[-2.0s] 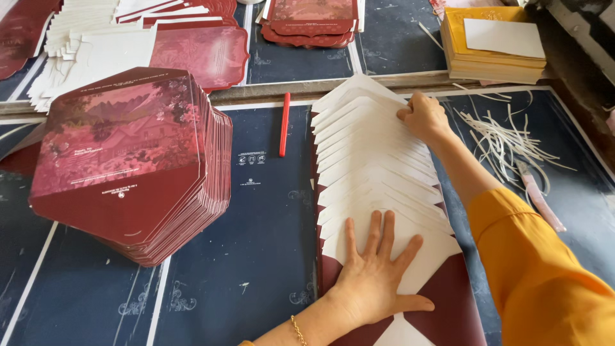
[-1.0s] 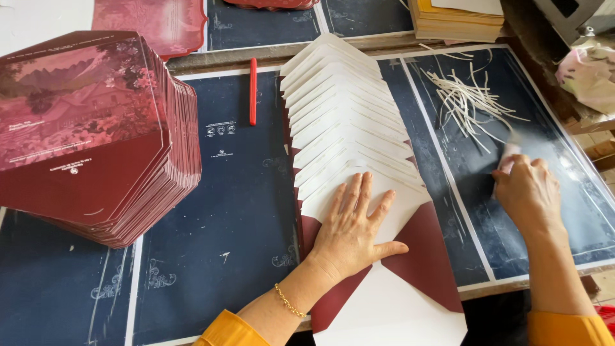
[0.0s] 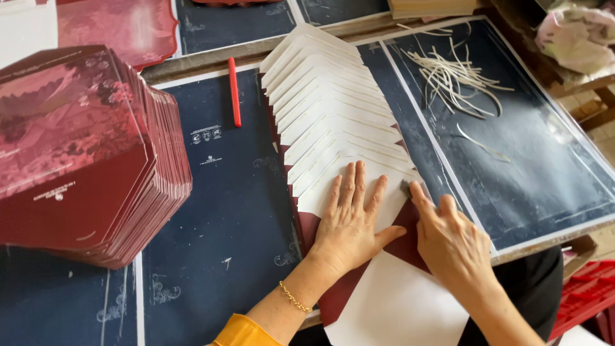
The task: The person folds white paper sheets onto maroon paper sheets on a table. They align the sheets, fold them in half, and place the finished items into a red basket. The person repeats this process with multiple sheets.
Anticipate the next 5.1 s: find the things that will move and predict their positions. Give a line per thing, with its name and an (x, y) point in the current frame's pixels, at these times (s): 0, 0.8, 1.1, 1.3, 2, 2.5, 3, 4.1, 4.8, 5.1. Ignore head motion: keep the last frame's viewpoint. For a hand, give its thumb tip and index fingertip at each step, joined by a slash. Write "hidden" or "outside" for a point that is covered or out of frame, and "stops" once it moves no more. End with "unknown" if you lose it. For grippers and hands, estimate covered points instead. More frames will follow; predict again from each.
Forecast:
pink-handled knife: (410, 193) (398, 176) (381, 154) (387, 147) (388, 152) (383, 134) (357, 102) (346, 77) (350, 78) (343, 102)
bunch of peeled white tape backing strips: hidden hidden hidden (376, 149) (377, 146) (366, 126) (357, 108) (346, 84) (348, 89) (331, 64)
left hand: (404, 236)/(385, 180) (408, 241)/(379, 184) (409, 241)/(380, 184) (407, 239)/(379, 184) (407, 239)/(377, 200) (408, 239)/(379, 190) stops
right hand: (424, 224)/(418, 188) (417, 196)/(404, 175) (397, 171)/(389, 151) (410, 165)/(396, 140) (410, 174)/(397, 153) (402, 155)/(391, 136) (381, 119)/(370, 102) (372, 93)/(359, 83) (376, 94)/(363, 90) (355, 72)/(348, 67)

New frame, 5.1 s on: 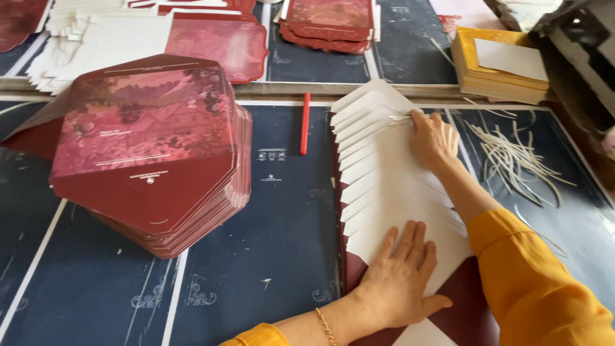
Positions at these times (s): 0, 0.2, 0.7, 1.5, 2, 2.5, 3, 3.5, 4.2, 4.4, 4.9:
pink-handled knife: (418, 159) (413, 175) (398, 218) (382, 216) (376, 214) (432, 180) (361, 194) (383, 170) (398, 125) (360, 157) (377, 131)
bunch of peeled white tape backing strips: (400, 119) (400, 106) (402, 234) (380, 228) (379, 228) (435, 198) (363, 209) (385, 188) (401, 137) (366, 161) (380, 145)
left hand: (451, 308)/(431, 247) (451, 305)/(431, 246) (450, 307)/(437, 258) (456, 322)/(447, 259) (456, 323)/(440, 261) (453, 321)/(442, 258) (451, 322)/(439, 258) (442, 313)/(439, 261) stops
right hand: (422, 132)/(414, 126) (425, 113)/(414, 113) (422, 240)/(399, 219) (421, 233)/(385, 215) (406, 225)/(379, 213) (459, 196)/(438, 183) (392, 206)/(360, 195) (415, 180)/(383, 173) (434, 143)/(400, 126) (377, 170)/(362, 155) (398, 143)/(378, 134)

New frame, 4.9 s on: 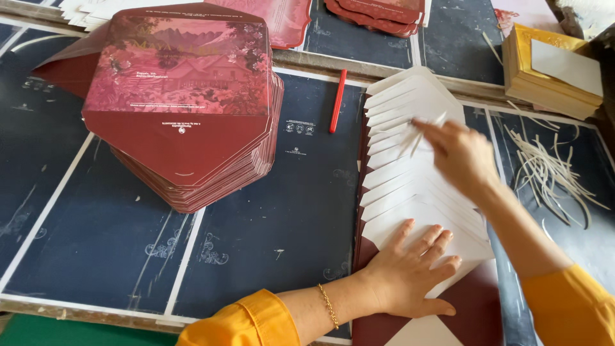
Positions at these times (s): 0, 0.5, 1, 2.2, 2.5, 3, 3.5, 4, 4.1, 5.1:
pink-handled knife: (414, 123) (389, 121) (401, 123) hidden hidden hidden hidden hidden (555, 125) (553, 218)
bunch of peeled white tape backing strips: (415, 137) (390, 131) (398, 138) (375, 112) (374, 108) (386, 83) (369, 97) (529, 92) (551, 123) hidden
right hand: (435, 139)/(415, 126) (407, 136)/(391, 123) (433, 144)/(403, 127) (397, 121)/(377, 104) (391, 109)/(377, 101) (412, 89)/(391, 77) (385, 97)/(375, 89) (545, 114)/(543, 112) (557, 142)/(584, 149) (556, 224)/(543, 222)

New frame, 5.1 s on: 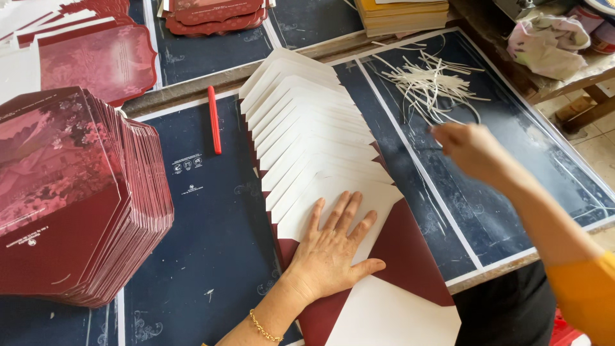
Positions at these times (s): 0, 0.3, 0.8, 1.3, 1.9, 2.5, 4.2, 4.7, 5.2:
pink-handled knife: (434, 132) (422, 175) (422, 175) (422, 175) (422, 175) (422, 175) (422, 175) (422, 175) (417, 51)
pile of white paper strips: (430, 84) (430, 84) (430, 84) (431, 68) (409, 52) (410, 72) hidden hidden hidden
right hand: (439, 136)/(433, 137) (451, 176)/(465, 129) (386, 120)/(395, 75) (410, 110)/(440, 51) (393, 67)/(401, 35) (433, 74)/(431, 75) unknown

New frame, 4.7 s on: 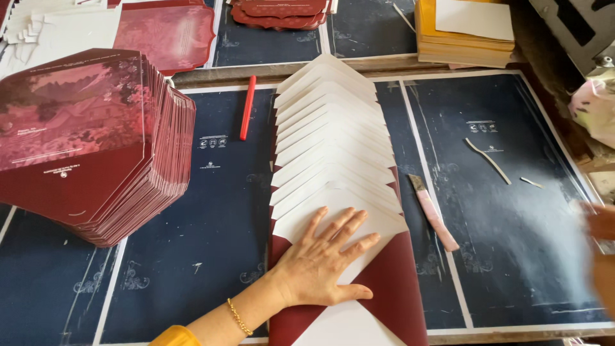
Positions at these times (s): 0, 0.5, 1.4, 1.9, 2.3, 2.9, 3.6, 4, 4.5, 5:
pink-handled knife: (433, 213) (462, 85) (472, 89) (478, 91) stops
fanned stack of maroon and white envelopes: (338, 200) (338, 200) (403, 215) (457, 272) (439, 278) (437, 269) (437, 267) (430, 264) (428, 273) (438, 264)
left hand: (371, 299)/(378, 241) (366, 303)/(374, 243) (355, 307)/(399, 276) (386, 314)/(418, 319) (366, 319)/(341, 246) (367, 331)/(328, 241) (421, 270)/(399, 265) (417, 265)/(390, 268) (355, 241)/(354, 260) (437, 279)/(422, 281)
right hand: (522, 269)/(515, 240) (425, 116)/(419, 109) (482, 167)/(495, 144) outside (457, 255)/(437, 263) (334, 229)/(353, 188) (386, 330)/(384, 296) (472, 234)/(478, 245) (357, 274)/(361, 228) (460, 248)/(463, 236)

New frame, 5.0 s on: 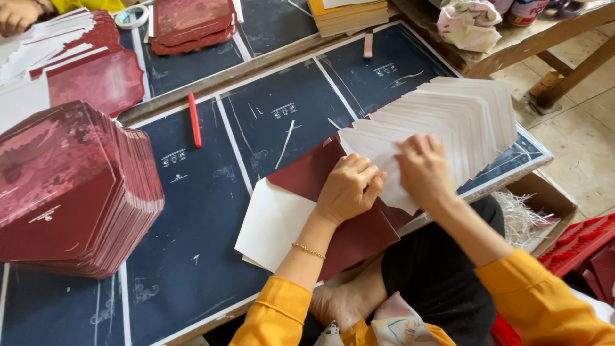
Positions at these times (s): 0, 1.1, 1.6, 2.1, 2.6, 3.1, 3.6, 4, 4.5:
fanned stack of maroon and white envelopes: (380, 173) (369, 172) (384, 164) (384, 167) (387, 164) (388, 167) (389, 165) (397, 160) (400, 157)
left hand: (381, 182)/(373, 189) (345, 170)/(348, 185) (378, 171)/(375, 180) (385, 171)/(382, 180) (387, 168)/(382, 179) (409, 170)/(401, 174) (376, 162)/(375, 175) (420, 160)/(414, 165) (417, 155)/(413, 161)
right hand: (398, 161)/(396, 151) (364, 155)/(346, 134) (365, 173)/(364, 187) (414, 113)/(418, 133) (344, 182)/(346, 151) (429, 127)/(436, 129) (366, 170)/(362, 140) (403, 158)/(404, 127) (445, 96)/(431, 112)

